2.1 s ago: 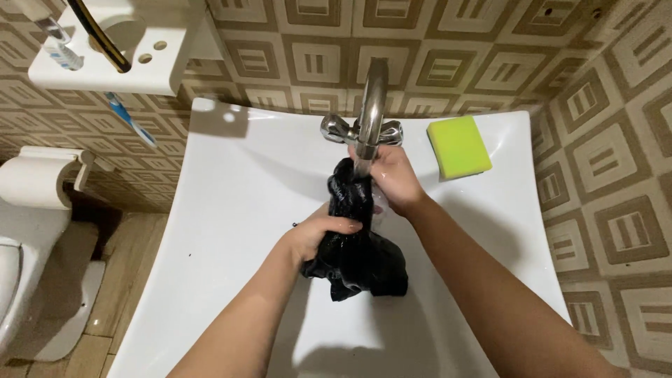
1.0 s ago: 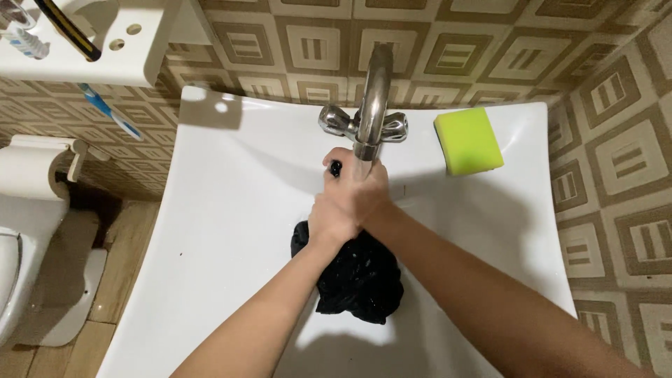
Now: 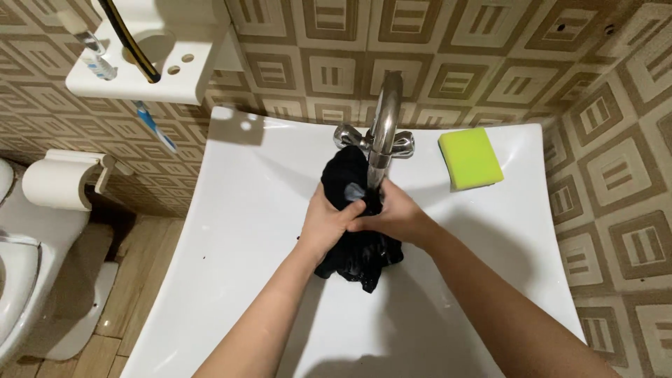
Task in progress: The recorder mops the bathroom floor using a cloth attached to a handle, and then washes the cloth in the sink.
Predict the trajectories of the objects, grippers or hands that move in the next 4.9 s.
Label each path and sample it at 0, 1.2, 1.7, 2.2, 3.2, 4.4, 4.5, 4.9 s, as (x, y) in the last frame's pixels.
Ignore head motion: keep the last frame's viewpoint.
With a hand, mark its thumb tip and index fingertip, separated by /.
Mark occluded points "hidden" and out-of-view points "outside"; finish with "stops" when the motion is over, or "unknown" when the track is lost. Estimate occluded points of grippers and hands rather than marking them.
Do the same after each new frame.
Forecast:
black cloth: (355, 226) (377, 248) (388, 237) (393, 237) (384, 225) (341, 244) (343, 253) (339, 217)
chrome faucet knob: (403, 145) (403, 145) (403, 145) (400, 134) (398, 132) (389, 149) stops
left hand: (363, 204)/(345, 181) (361, 231)/(363, 200) (370, 213)/(369, 190) (390, 224)/(411, 185) (378, 215)/(380, 172) (334, 153)/(322, 140) (326, 157)/(316, 136) (298, 234)/(358, 140)
right hand: (353, 226)/(355, 179) (368, 230)/(365, 212) (399, 183)/(386, 158) (402, 146)/(397, 125) (398, 111)/(401, 134) (338, 236)/(336, 190) (337, 235)/(337, 189) (347, 119)/(350, 122)

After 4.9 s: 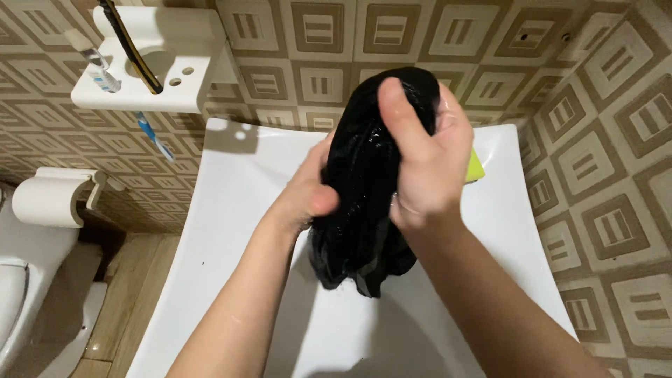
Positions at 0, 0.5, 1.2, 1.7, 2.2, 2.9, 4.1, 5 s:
black cloth: (368, 184) (330, 257) (291, 238) (305, 272) (317, 283) (272, 182) (307, 162) (240, 155)
left hand: (337, 196)/(373, 123) (315, 240)/(359, 213) (245, 229)/(298, 229) (326, 218)/(325, 218) (328, 210)/(324, 200) (300, 164)/(278, 164) (313, 261)/(303, 177) (303, 207)/(295, 189)
right hand: (376, 96)/(375, 101) (328, 164)/(329, 177) (311, 155)/(283, 136) (249, 178)/(265, 181) (289, 194)/(288, 188) (268, 253)/(302, 164) (280, 212)/(290, 196) (239, 222)/(275, 142)

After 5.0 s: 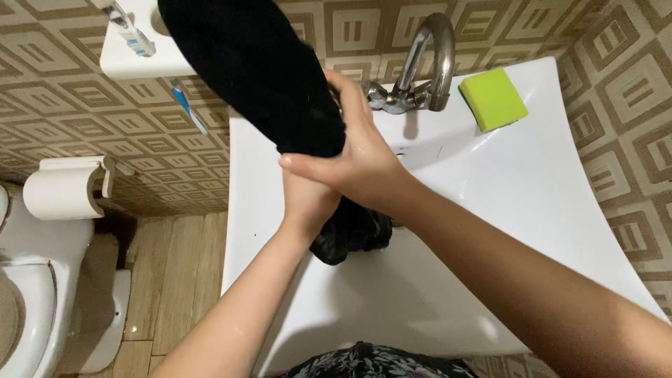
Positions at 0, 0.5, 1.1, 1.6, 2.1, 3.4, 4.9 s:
black cloth: (289, 105) (294, 86) (239, 115) (175, 220) (238, 232) (221, 238) (224, 237)
left hand: (348, 156)/(338, 139) (373, 135)/(356, 123) (357, 165)/(335, 135) (271, 218)/(259, 122) (234, 202)/(255, 174) (301, 206)/(239, 154) (305, 176)/(288, 162)
right hand: (296, 166)/(324, 86) (317, 183)/(324, 154) (324, 193)/(332, 183) (253, 211)/(259, 162) (260, 205)/(240, 175) (354, 150)/(324, 161) (317, 164)/(297, 174)

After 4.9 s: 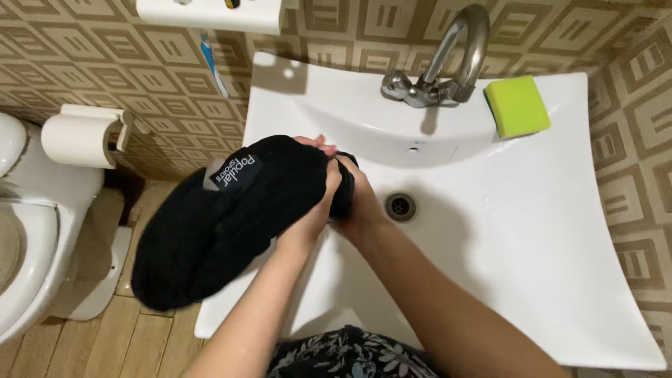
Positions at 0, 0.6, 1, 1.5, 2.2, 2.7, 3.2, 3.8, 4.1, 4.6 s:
black cloth: (242, 210) (230, 196) (225, 200) (250, 200) (291, 227) (309, 226) (295, 191) (249, 257) (177, 364) outside
left hand: (331, 162)/(317, 146) (289, 141)/(291, 144) (257, 136)/(274, 143) (324, 182)/(319, 168) (310, 165)/(316, 160) (329, 163)/(345, 161) (327, 173)/(346, 172) (192, 224)/(223, 197) outside/(121, 312) outside
right hand: (343, 154)/(321, 160) (329, 147)/(300, 196) (336, 177)/(321, 140) (329, 169)/(317, 171) (336, 177)/(336, 186) (338, 188)/(346, 190) (350, 175)/(340, 186) (298, 247)/(265, 227) (194, 307)/(182, 305) outside

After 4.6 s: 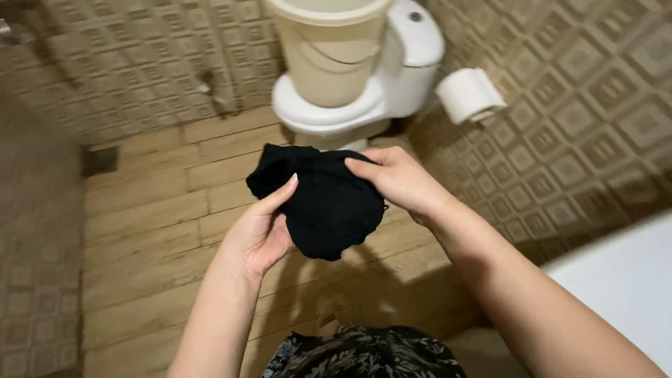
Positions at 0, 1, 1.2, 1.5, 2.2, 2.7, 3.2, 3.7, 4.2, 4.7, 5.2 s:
black cloth: (323, 200) (151, 277) (178, 277) (161, 272) (58, 376) outside outside outside outside outside outside
left hand: (293, 180)/(313, 176) (78, 377)/(64, 377) (60, 319)/outside (86, 293)/(43, 279) outside outside outside outside outside outside outside
right hand: (351, 164)/(341, 175) (11, 265)/(3, 260) (61, 290)/(33, 310) (42, 272)/(24, 298) outside outside outside outside (104, 343)/(117, 347) outside outside

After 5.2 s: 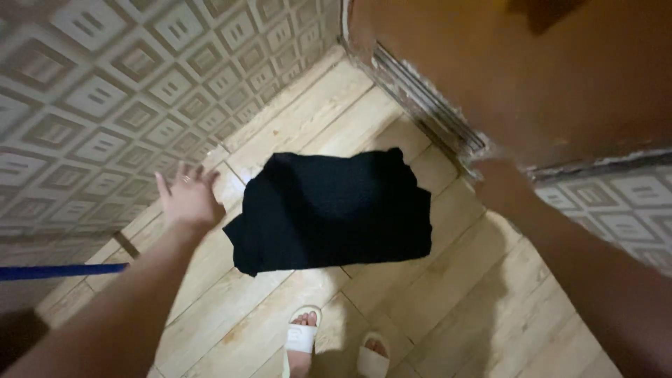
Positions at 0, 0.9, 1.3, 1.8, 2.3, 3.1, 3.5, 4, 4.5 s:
blue long-handled floor squeegee: (32, 273) (32, 273) (32, 273) (32, 273) (32, 273) outside outside outside (259, 177)
left hand: (218, 206)/(213, 172) (47, 320)/outside outside outside outside outside outside outside unknown
right hand: (470, 198)/(467, 184) (499, 157)/(489, 96) (291, 214)/(253, 137) outside outside outside outside (11, 321)/(4, 266) (178, 312)/(191, 214)

